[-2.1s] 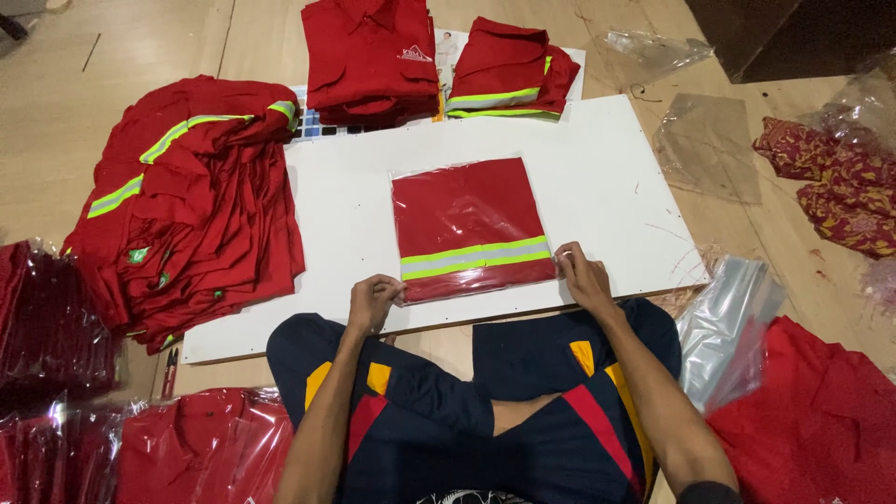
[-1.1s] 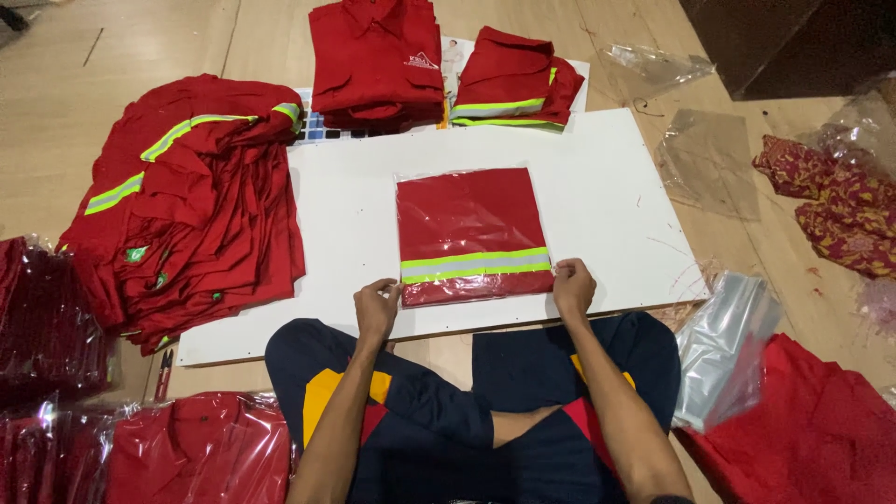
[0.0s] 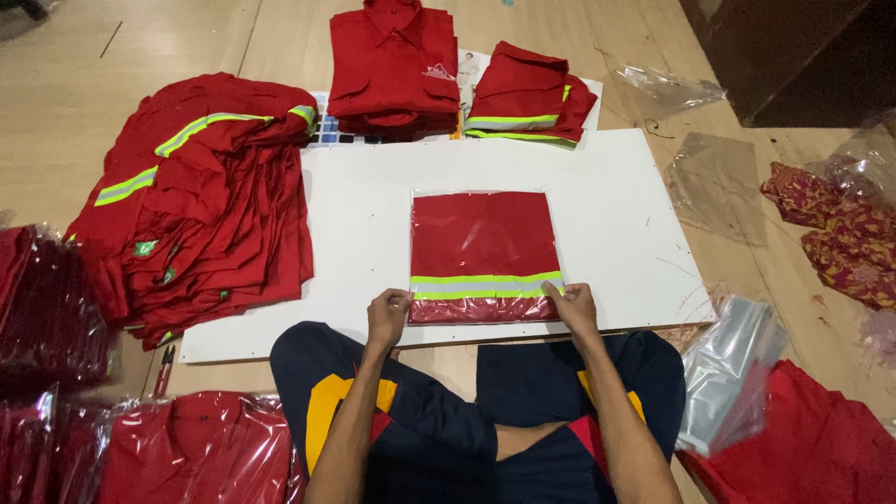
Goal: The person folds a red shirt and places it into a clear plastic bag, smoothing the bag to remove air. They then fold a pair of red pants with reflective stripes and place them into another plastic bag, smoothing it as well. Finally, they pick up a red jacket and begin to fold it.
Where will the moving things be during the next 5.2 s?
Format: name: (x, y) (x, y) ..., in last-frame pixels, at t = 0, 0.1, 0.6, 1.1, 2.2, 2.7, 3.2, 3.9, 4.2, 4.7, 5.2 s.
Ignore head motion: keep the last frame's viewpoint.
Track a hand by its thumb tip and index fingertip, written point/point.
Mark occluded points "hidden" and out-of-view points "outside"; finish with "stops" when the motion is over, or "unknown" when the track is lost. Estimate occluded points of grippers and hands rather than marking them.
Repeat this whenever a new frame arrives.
folded red shirt in clear plastic bag: (484, 258) (484, 259) (524, 213) (503, 264) (482, 279) stops
left hand: (413, 296)/(412, 295) (412, 296)/(410, 294) (405, 287)/(402, 286) (395, 279)/(393, 280) (469, 262)/(463, 237) (470, 261)/(464, 236) (470, 261)/(464, 237) (464, 248)/(452, 223) (465, 240)/(449, 215) (450, 234)/(437, 209) (430, 285)/(405, 269)
right hand: (540, 283)/(557, 290) (531, 277)/(549, 285) (558, 223)/(561, 199) (429, 340)/(426, 302) (483, 260)/(498, 235) (483, 258)/(497, 235) (484, 259)/(498, 234) (490, 242)/(503, 228) (490, 235)/(507, 214) (529, 232)/(548, 215) (538, 294)/(560, 276)

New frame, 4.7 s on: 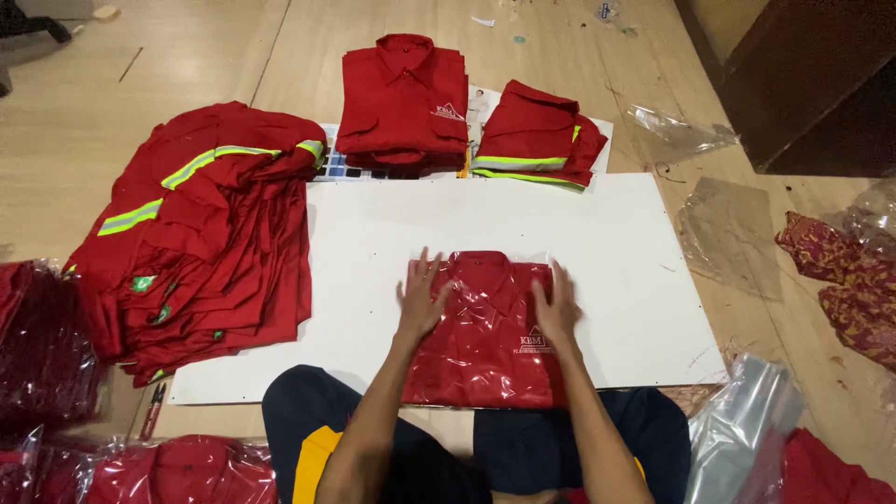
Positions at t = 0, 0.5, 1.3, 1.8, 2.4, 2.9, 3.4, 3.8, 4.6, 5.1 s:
folded red shirt in clear plastic bag: (484, 330) (485, 323) (473, 315) (472, 302) (496, 330) (495, 336) (426, 331) outside outside outside
left hand: (452, 283)/(439, 255) (430, 330)/(405, 311) (431, 332)/(394, 303) (461, 338)/(410, 330) (472, 345)/(454, 318) (439, 318)/(425, 299) (341, 319)/(334, 317) outside (143, 503)/(101, 492) (157, 495)/(117, 480)
right hand: (534, 283)/(554, 264) (542, 345)/(564, 327) (527, 340)/(547, 316) (524, 313)/(545, 296) (528, 340)/(543, 316) (551, 352)/(585, 341) (474, 337)/(490, 318) (264, 500)/(286, 474) outside/(141, 503) outside/(161, 487)

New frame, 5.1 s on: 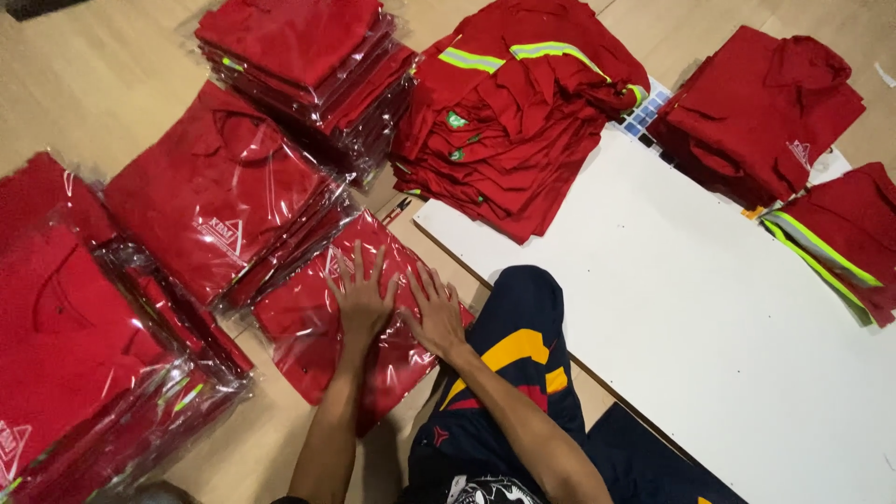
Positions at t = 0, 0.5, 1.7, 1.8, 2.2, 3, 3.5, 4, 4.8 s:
folded red shirt in clear plastic bag: (358, 319) (358, 317) (359, 317) (356, 317) (358, 300) stops
red jacket with reflective stripes: (543, 95) (543, 95) (543, 95) (543, 95) (543, 95) (543, 95) (570, 111) (618, 224) (697, 296)
left hand: (398, 273)/(385, 244) (397, 276)/(385, 248) (401, 275)/(387, 253) (403, 263)/(391, 250) (464, 237)/(462, 224) (514, 137)/(522, 115) (562, 215)/(550, 227) (562, 233)/(566, 202) (617, 295)/(626, 281)
right hand: (399, 310)/(405, 271) (403, 310)/(406, 274) (409, 313)/(413, 279) (412, 309)/(417, 277) (449, 276)/(446, 265) (542, 151)/(546, 137) (560, 199)/(565, 195) (693, 340)/(699, 336) (764, 462)/(824, 455)

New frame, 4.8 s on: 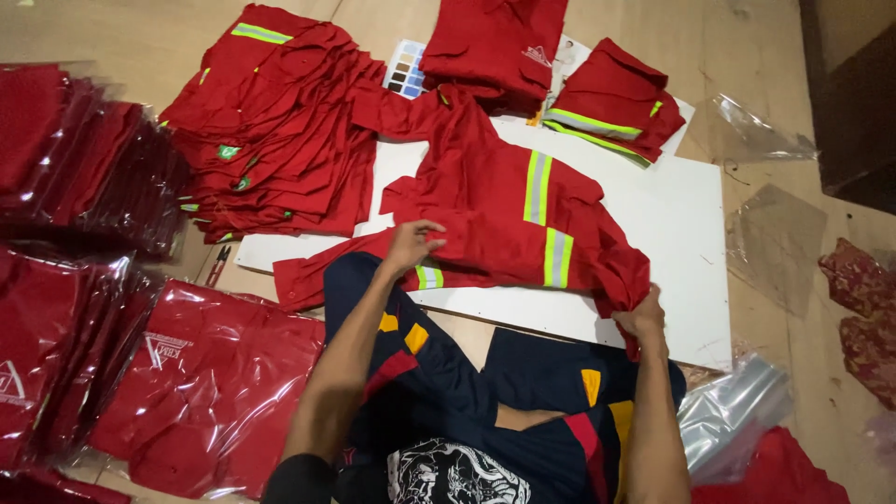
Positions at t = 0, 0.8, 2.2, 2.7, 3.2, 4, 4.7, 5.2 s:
red jacket with reflective stripes: (504, 210) (532, 170) (533, 204) (516, 236) (528, 235) (540, 233) (565, 238) (557, 237)
left hand: (444, 243)/(445, 227) (386, 121)/(390, 90) (390, 220)/(395, 189) (399, 208)/(375, 206) (426, 159)/(413, 144) (418, 164)/(408, 163) (521, 186)/(530, 158) (413, 251)/(422, 218)
right hand: (616, 315)/(651, 284) (713, 205)/(769, 202) (679, 280)/(707, 266) (649, 295)/(663, 309) (654, 274)/(664, 269) (678, 298)/(693, 296) (511, 253)/(527, 245) (562, 265)/(570, 243)

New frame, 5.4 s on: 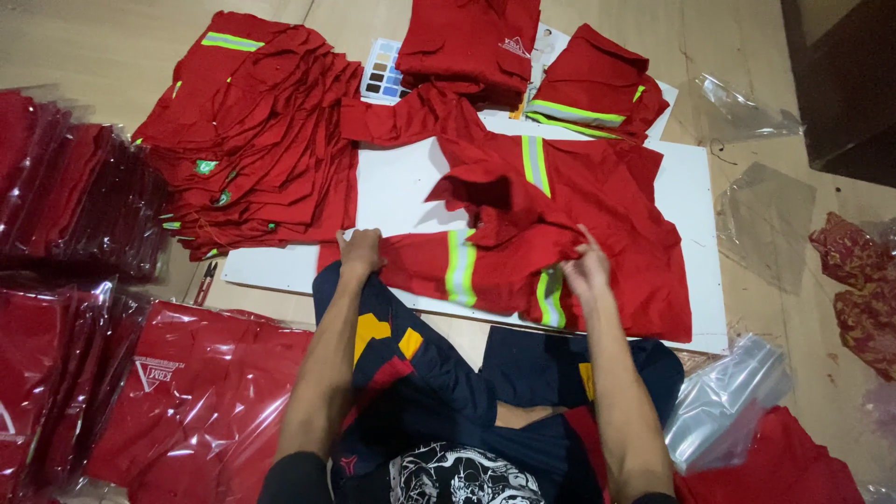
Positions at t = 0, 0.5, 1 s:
red jacket with reflective stripes: (546, 231) (556, 223) (567, 229)
left hand: (387, 262)/(383, 242) (466, 208)/(456, 206) (490, 226)/(471, 223)
right hand: (572, 247)/(582, 227) (574, 231)/(591, 214) (467, 301)/(483, 263)

